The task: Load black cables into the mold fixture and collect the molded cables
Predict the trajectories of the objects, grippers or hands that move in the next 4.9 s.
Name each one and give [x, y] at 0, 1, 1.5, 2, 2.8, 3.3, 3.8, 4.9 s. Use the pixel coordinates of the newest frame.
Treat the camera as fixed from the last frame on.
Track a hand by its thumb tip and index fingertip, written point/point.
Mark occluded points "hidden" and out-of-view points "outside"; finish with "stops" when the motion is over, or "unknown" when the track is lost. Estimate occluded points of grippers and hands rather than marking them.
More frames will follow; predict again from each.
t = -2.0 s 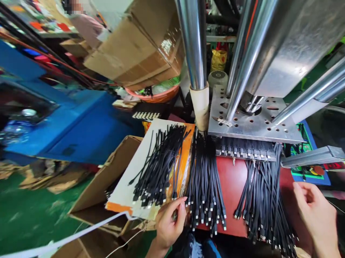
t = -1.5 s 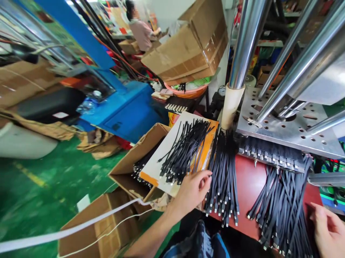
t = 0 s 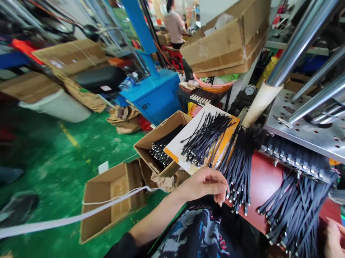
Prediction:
bunch of molded black cables: [295, 156] [295, 156] [295, 156] [295, 156] [295, 156] [277, 205] [270, 200] [256, 203]

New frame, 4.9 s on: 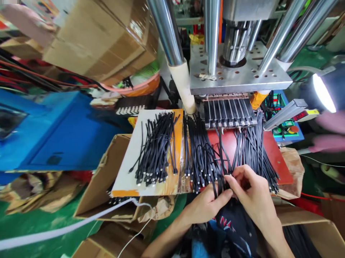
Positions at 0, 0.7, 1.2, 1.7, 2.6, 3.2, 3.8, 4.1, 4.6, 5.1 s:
bunch of molded black cables: [222, 176] [226, 182] [207, 184] [156, 151] hidden hidden hidden hidden hidden hidden
pair of flat black cables: hidden hidden hidden hidden [204, 187] [222, 151] [239, 162] [236, 155] [231, 156] [216, 144]
left hand: [233, 189]/[241, 186] [231, 192]/[243, 200] [202, 205]/[218, 220] [136, 196]/[136, 176] [203, 181]/[207, 169] [226, 160]/[233, 169] [241, 173]/[251, 188] [234, 151]/[234, 146] [235, 149]/[233, 151] [215, 116]/[214, 117]
right hand: [228, 177]/[234, 181] [238, 172]/[230, 182] [197, 164]/[191, 171] unknown

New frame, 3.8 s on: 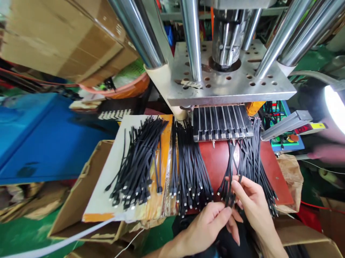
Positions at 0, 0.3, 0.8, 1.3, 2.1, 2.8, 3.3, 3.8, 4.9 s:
pair of flat black cables: [232, 188] [227, 180] [221, 186] [204, 165] [197, 122] hidden hidden [202, 123] [202, 123]
left hand: [234, 204]/[245, 221] [224, 177]/[226, 168] [224, 180]/[223, 179] [204, 130]/[203, 132] [201, 145]/[205, 135] [205, 125]/[204, 113] [200, 105]/[205, 105] [188, 160]/[183, 166] [207, 206]/[205, 210]
right hand: [233, 187]/[227, 187] [220, 193]/[221, 205] [221, 192]/[220, 200] [205, 196]/[216, 206] [198, 116]/[203, 118] [213, 112]/[204, 108] [218, 120]/[207, 111] [237, 172]/[245, 174] [206, 219]/[210, 227]

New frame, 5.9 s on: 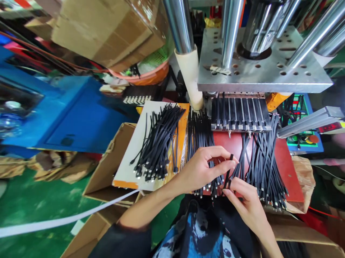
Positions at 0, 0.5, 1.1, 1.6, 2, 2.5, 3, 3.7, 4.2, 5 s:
pair of flat black cables: [229, 174] [230, 174] [235, 115] [233, 109] [233, 110] hidden hidden [233, 112] stops
pair of flat black cables: hidden hidden hidden hidden hidden hidden hidden hidden [225, 167] [244, 173]
left hand: [236, 165]/[236, 168] [241, 161]/[240, 165] [222, 103]/[222, 94] [228, 131]/[232, 124] [232, 137]/[236, 124] [235, 117]/[234, 103] [231, 99]/[228, 100] [209, 151]/[206, 157] [228, 170]/[227, 165] [232, 198]/[230, 206]
right hand: [225, 189]/[226, 199] [228, 171]/[233, 181] [234, 107]/[240, 115] [229, 103]/[230, 105] [231, 104]/[231, 103] [241, 107]/[234, 100] [238, 96]/[234, 94] [245, 162]/[246, 169] [232, 183]/[234, 195] [245, 174]/[243, 165]

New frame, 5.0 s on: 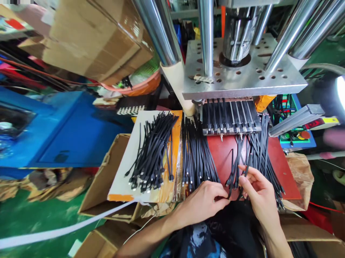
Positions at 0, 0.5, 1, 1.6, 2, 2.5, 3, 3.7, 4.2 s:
pair of flat black cables: [238, 176] [231, 173] [227, 181] [225, 174] [224, 148] [233, 114] [236, 113] hidden hidden
left hand: [229, 202]/[226, 211] [228, 169]/[227, 158] [230, 168]/[233, 167] [235, 159]/[233, 160] [229, 118]/[228, 118] [228, 136]/[234, 130] [237, 138]/[239, 126] [236, 116]/[235, 103] [234, 105]/[231, 99]
right hand: [239, 176]/[237, 167] [225, 188]/[231, 202] [233, 182]/[228, 179] [228, 173]/[229, 179] [225, 179]/[234, 189] [230, 109]/[236, 115] [236, 105]/[239, 106] [243, 109]/[236, 102] [240, 96]/[234, 92]

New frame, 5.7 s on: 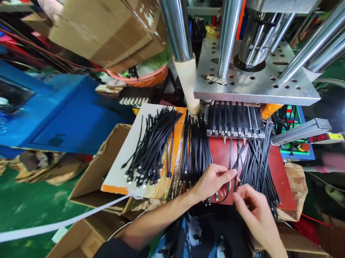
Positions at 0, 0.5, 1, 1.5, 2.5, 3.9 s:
pair of flat black cables: [234, 172] [243, 179] [239, 185] [231, 162] [257, 120] [252, 121]
left hand: [238, 172]/[238, 184] [244, 192]/[242, 183] [252, 169]/[245, 174] [247, 134]/[239, 143] [253, 146]/[256, 131] [222, 103]/[223, 105]
right hand: [237, 195]/[241, 207] [237, 179]/[236, 187] [236, 185]/[233, 180] [225, 184]/[229, 195] [252, 115]/[252, 113] [259, 114]/[250, 106]

